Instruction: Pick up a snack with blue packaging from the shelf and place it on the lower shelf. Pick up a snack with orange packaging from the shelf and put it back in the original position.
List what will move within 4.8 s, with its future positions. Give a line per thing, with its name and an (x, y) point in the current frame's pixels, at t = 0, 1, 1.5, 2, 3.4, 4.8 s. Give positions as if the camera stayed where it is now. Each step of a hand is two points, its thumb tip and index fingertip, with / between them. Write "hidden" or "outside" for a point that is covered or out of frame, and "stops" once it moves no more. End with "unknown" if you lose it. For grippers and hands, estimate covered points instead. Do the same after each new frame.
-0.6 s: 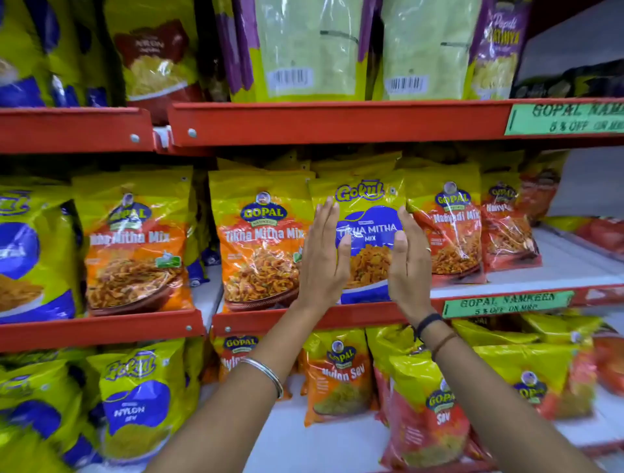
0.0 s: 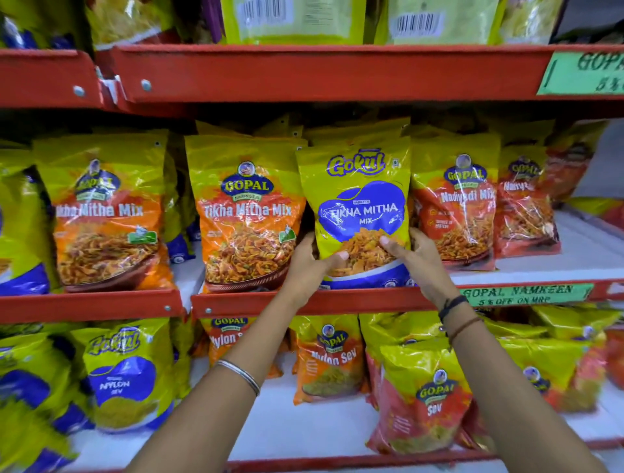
yellow and blue Gokul Tikha Mitha Mix bag: (358, 215) (250, 364) (250, 376) (239, 372) stops
yellow and orange Gopal Tikha Mitha Mix bag: (107, 215) (107, 215) (107, 215) (107, 215) (143, 237) (374, 213)
left hand: (346, 256)/(337, 232) (230, 419)/(212, 367) (232, 416)/(226, 384) (183, 379)/(182, 362) (109, 311)/(95, 281) (350, 252)/(321, 225)
right hand: (381, 241)/(383, 229) (263, 414)/(282, 375) (263, 409)/(277, 385) (250, 367)/(267, 348) (180, 295)/(194, 269) (394, 254)/(398, 243)

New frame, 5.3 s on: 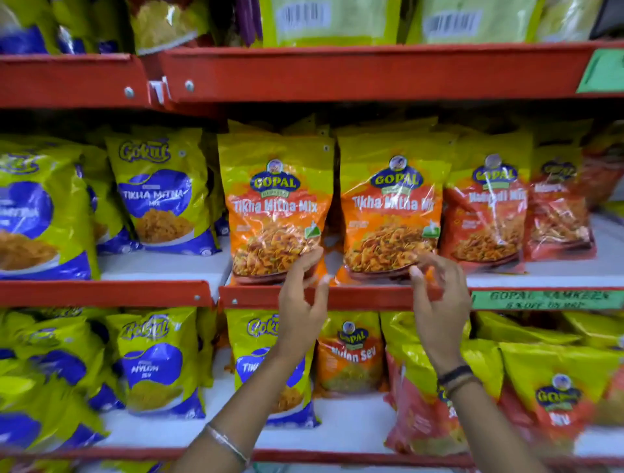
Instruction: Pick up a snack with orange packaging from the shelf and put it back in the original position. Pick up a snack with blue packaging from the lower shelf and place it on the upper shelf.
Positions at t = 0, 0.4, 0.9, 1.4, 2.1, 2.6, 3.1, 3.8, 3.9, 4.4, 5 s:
yellow and blue Gokul Tikha Mitha Mix bag: (261, 363) (261, 363) (272, 370) (230, 375) (162, 298) (147, 215) (160, 215) (156, 215) stops
left hand: (326, 275)/(320, 250) (249, 368)/(231, 346) (252, 397)/(250, 376) (199, 413)/(198, 395) (114, 341)/(112, 318) (112, 246)/(95, 226) (101, 170)/(104, 172) (106, 195)/(83, 169) (130, 224)/(112, 188) (178, 236)/(158, 197) (277, 211)/(271, 184)
right hand: (416, 268)/(422, 259) (307, 386)/(315, 370) (287, 393)/(293, 375) (248, 411)/(254, 389) (174, 339)/(182, 316) (155, 244)/(168, 224) (170, 173)/(178, 175) (155, 204)/(177, 175) (145, 227)/(161, 194) (213, 233)/(230, 196) (330, 216)/(336, 189)

